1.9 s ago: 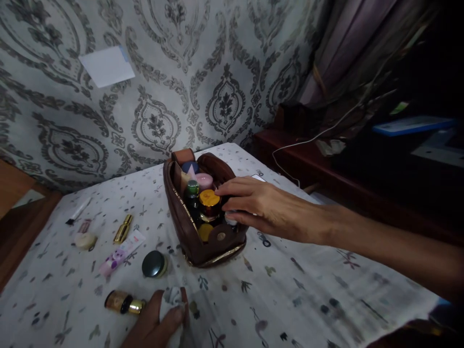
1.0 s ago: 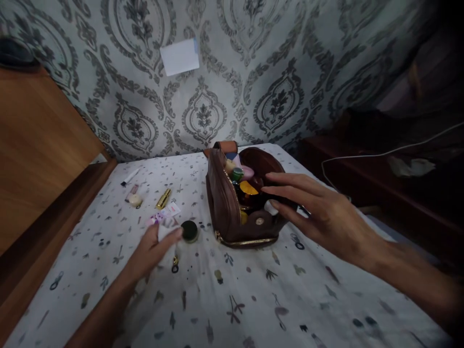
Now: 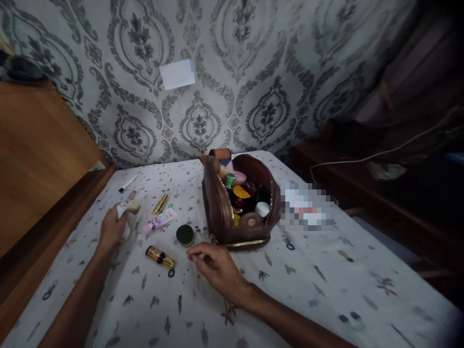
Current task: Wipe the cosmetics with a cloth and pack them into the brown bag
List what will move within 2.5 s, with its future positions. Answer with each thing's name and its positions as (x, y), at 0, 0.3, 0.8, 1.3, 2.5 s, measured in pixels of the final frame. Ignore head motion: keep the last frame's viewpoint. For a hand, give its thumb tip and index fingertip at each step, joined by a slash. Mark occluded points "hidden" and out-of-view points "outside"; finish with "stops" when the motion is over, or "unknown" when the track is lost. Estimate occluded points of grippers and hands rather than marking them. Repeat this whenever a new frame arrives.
white cloth: (128, 213) (133, 207) (132, 214) (185, 264) (203, 265)
small cream-colored jar: (133, 207) (136, 206) (140, 206) (197, 253) (204, 260)
right hand: (194, 257)/(185, 257) (198, 262)/(190, 260) (195, 264)/(188, 258) (209, 256)/(192, 250) (212, 268)/(198, 249)

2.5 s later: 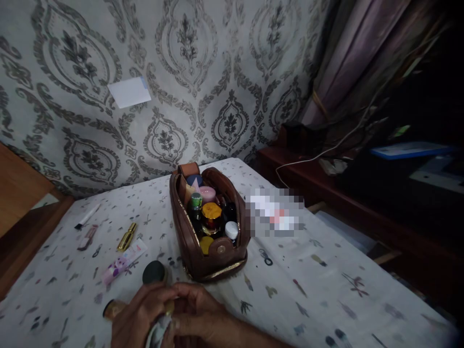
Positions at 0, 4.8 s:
white cloth: (159, 331) (157, 313)
small cream-colored jar: (169, 311) (206, 207)
right hand: (167, 336)/(158, 301) (206, 213)/(204, 203)

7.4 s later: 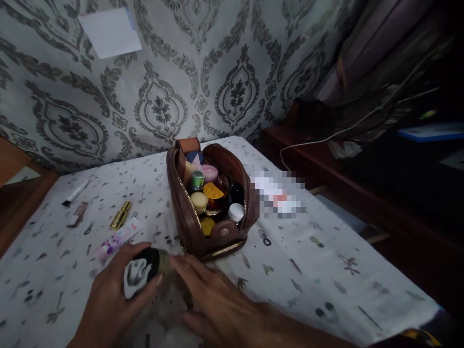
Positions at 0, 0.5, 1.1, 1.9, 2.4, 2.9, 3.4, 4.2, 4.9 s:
white cloth: (136, 276) (178, 316) (150, 323) hidden hidden (162, 301) (160, 293) (158, 293) (158, 288)
jar with dark green lid: (152, 263) (172, 279) (169, 315) (161, 314) (159, 324) (194, 252) (220, 164) (220, 168) (213, 182)
left hand: (154, 267)/(147, 245) (192, 322)/(184, 266) (154, 266)/(171, 260) unknown
right hand: (181, 324)/(167, 261) (162, 324)/(157, 275) (162, 324)/(142, 292) (159, 332)/(154, 290) (157, 347)/(143, 311) (188, 286)/(194, 228) (219, 175)/(218, 155) (220, 181)/(211, 162) (213, 191)/(208, 173)

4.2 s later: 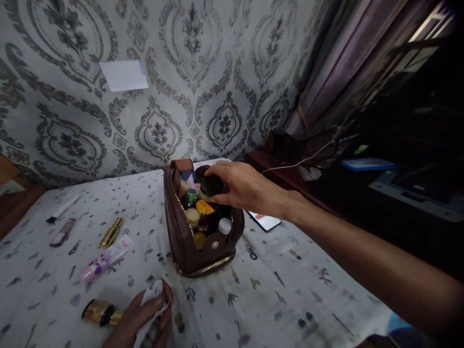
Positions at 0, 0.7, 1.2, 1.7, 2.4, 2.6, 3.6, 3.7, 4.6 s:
white cloth: (151, 309) (150, 305) (148, 313) (82, 298) (96, 264) (89, 272) (98, 265) (96, 266) (115, 298)
jar with dark green lid: (211, 187) (205, 199) stops
gold and black bottle: (102, 313) (102, 313) (102, 313) (102, 313) (102, 313) (102, 313) (102, 313) (102, 313) (132, 315)
left hand: (167, 289)/(167, 302) (167, 288)/(168, 299) (167, 286)/(168, 298) (103, 253)/(105, 258) (105, 263)/(100, 260) (107, 271)/(102, 259) (109, 262)/(105, 263) (104, 262)/(103, 254) (124, 283)/(122, 285)
right hand: (211, 197)/(204, 182) (206, 206)/(201, 190) (206, 204)/(200, 189) (184, 220)/(176, 218) (129, 301)/(131, 289) (129, 306)/(129, 288) (135, 318)/(130, 300) (137, 320)/(129, 307) (132, 337)/(126, 319)

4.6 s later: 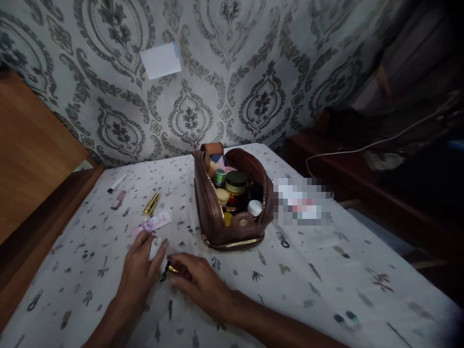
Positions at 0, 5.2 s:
gold and black bottle: (169, 267) (224, 200)
right hand: (170, 281)/(165, 269) (226, 205)/(224, 204)

